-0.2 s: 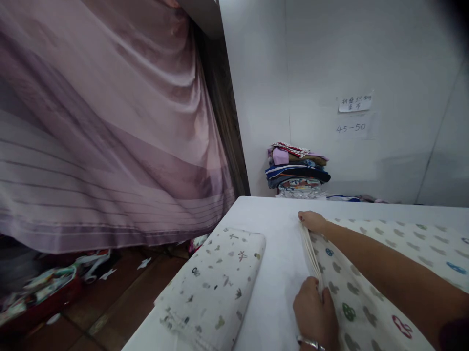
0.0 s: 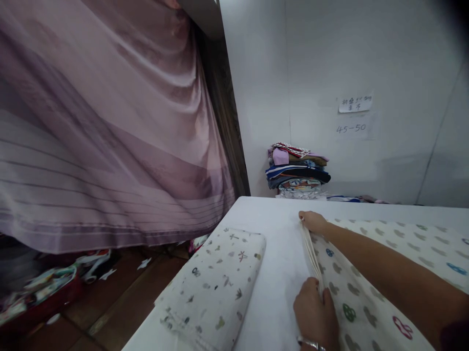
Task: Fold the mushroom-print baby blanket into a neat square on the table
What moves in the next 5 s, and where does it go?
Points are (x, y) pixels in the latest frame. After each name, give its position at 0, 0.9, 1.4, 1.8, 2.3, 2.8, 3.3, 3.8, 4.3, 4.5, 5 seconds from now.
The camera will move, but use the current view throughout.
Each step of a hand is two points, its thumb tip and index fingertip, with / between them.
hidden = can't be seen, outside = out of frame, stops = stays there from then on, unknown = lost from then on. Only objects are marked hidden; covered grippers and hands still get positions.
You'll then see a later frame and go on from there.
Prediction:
left hand: (322, 293)/(322, 288) (322, 293)/(322, 289) (319, 290)/(315, 282) (316, 292)/(314, 284) (319, 292)/(319, 287) (316, 282)/(322, 289) (314, 286)/(318, 285) stops

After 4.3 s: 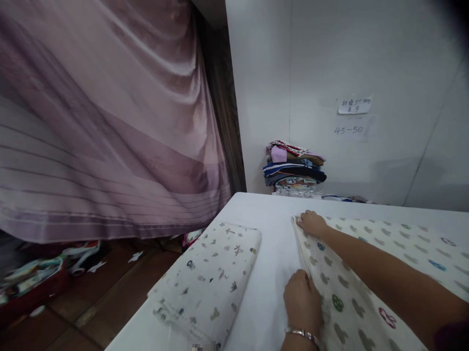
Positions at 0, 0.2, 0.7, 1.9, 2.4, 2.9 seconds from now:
mushroom-print baby blanket: (392, 292) (391, 292) (390, 293) (382, 292) (374, 293) (380, 292)
left hand: (306, 282)/(312, 285) (304, 281)/(311, 285) (308, 280)/(310, 281) (294, 271)/(291, 266) unknown
right hand: (298, 220)/(303, 220) (300, 220)/(304, 220) (297, 223)/(295, 218) (373, 228)/(374, 220) (392, 223)/(392, 217) (339, 219)/(338, 211)

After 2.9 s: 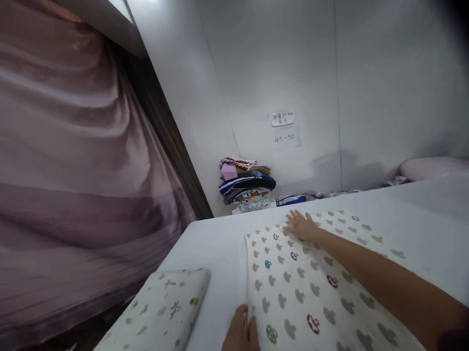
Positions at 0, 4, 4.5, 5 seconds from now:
mushroom-print baby blanket: (328, 295) outside outside hidden
right hand: (285, 230)/(286, 220) outside unknown

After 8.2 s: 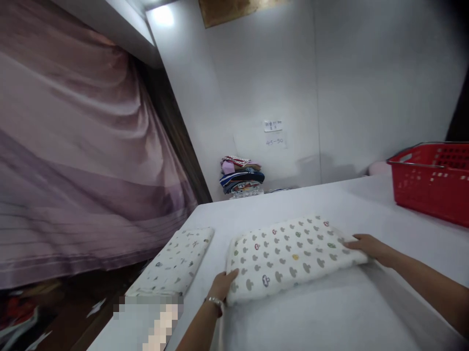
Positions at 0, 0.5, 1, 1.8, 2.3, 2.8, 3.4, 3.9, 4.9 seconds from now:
mushroom-print baby blanket: (289, 255) (318, 281) (324, 276) (322, 274) (321, 273) (322, 274) (320, 272) (314, 271) (298, 263)
left hand: (243, 272)/(241, 279) (266, 316)/(265, 323) (255, 274)/(251, 278) (259, 266)/(255, 269) (262, 263)/(263, 269) (258, 262)/(257, 268) (256, 266)/(253, 265) (255, 261)/(253, 267) (230, 262)/(222, 263)

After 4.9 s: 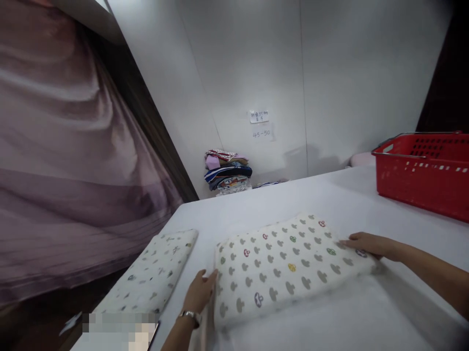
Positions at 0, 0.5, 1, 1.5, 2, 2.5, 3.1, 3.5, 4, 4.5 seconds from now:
mushroom-print baby blanket: (286, 263) (296, 262) (284, 284) (281, 281) (277, 280) stops
left hand: (214, 269)/(206, 270) (227, 295)/(223, 305) (200, 299)/(194, 302) (222, 284)/(213, 273) (237, 293)/(237, 280) (236, 290)/(233, 275) (263, 304)/(258, 289) (213, 297)/(210, 288) (199, 290)/(198, 294) (200, 290)/(198, 298)

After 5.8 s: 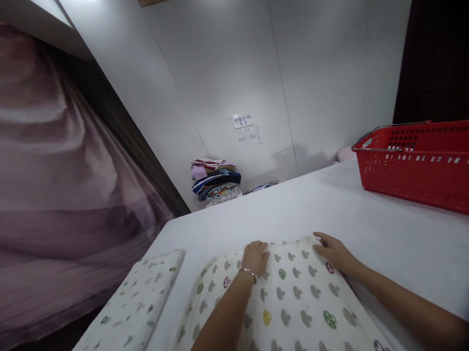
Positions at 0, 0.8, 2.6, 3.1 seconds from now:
left hand: (267, 253)/(269, 246) (270, 246)/(271, 245) (212, 272)/(207, 265) (201, 303)/(197, 308)
right hand: (315, 245)/(312, 234) (319, 246)/(313, 231) (295, 269)/(290, 248) unknown

